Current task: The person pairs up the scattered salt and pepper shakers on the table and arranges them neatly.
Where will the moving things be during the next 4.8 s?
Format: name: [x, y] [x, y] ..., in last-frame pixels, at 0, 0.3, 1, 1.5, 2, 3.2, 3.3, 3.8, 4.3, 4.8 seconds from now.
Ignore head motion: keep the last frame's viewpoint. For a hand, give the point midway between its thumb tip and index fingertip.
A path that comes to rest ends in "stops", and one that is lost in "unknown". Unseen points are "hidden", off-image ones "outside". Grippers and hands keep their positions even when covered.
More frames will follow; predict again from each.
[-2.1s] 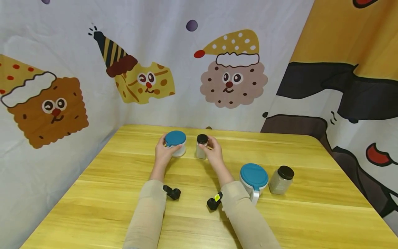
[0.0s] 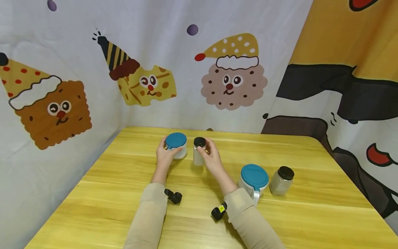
white seasoning pot with blue lid: [177, 145] [177, 145] [178, 144] [179, 144] [178, 143] [179, 144] [179, 144] [176, 150] [177, 152] [180, 156]
small glass shaker with black cap: [199, 151] [200, 152] [201, 152] [201, 151] [201, 152] [203, 153] [203, 154] [203, 158] [203, 160] [203, 163]
left hand: [174, 141] [174, 141] [176, 141] [176, 140] [176, 140] [176, 141] [176, 142] [174, 146] [175, 149] [178, 152]
right hand: [201, 143] [200, 144] [202, 144] [202, 144] [202, 143] [204, 146] [204, 147] [204, 151] [204, 153] [204, 156]

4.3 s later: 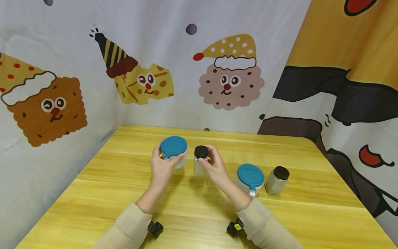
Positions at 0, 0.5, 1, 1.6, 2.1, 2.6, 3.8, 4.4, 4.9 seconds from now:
white seasoning pot with blue lid: [174, 151] [176, 155] [175, 158] [173, 164] [172, 167] [171, 171] [171, 173] stops
small glass shaker with black cap: [200, 160] [200, 162] [201, 165] [201, 167] [199, 170] [199, 172] [197, 175] stops
left hand: [172, 148] [175, 151] [173, 155] [171, 159] [171, 164] [170, 167] [171, 171] stops
right hand: [201, 153] [201, 155] [202, 157] [202, 160] [199, 164] [199, 165] [197, 169] stops

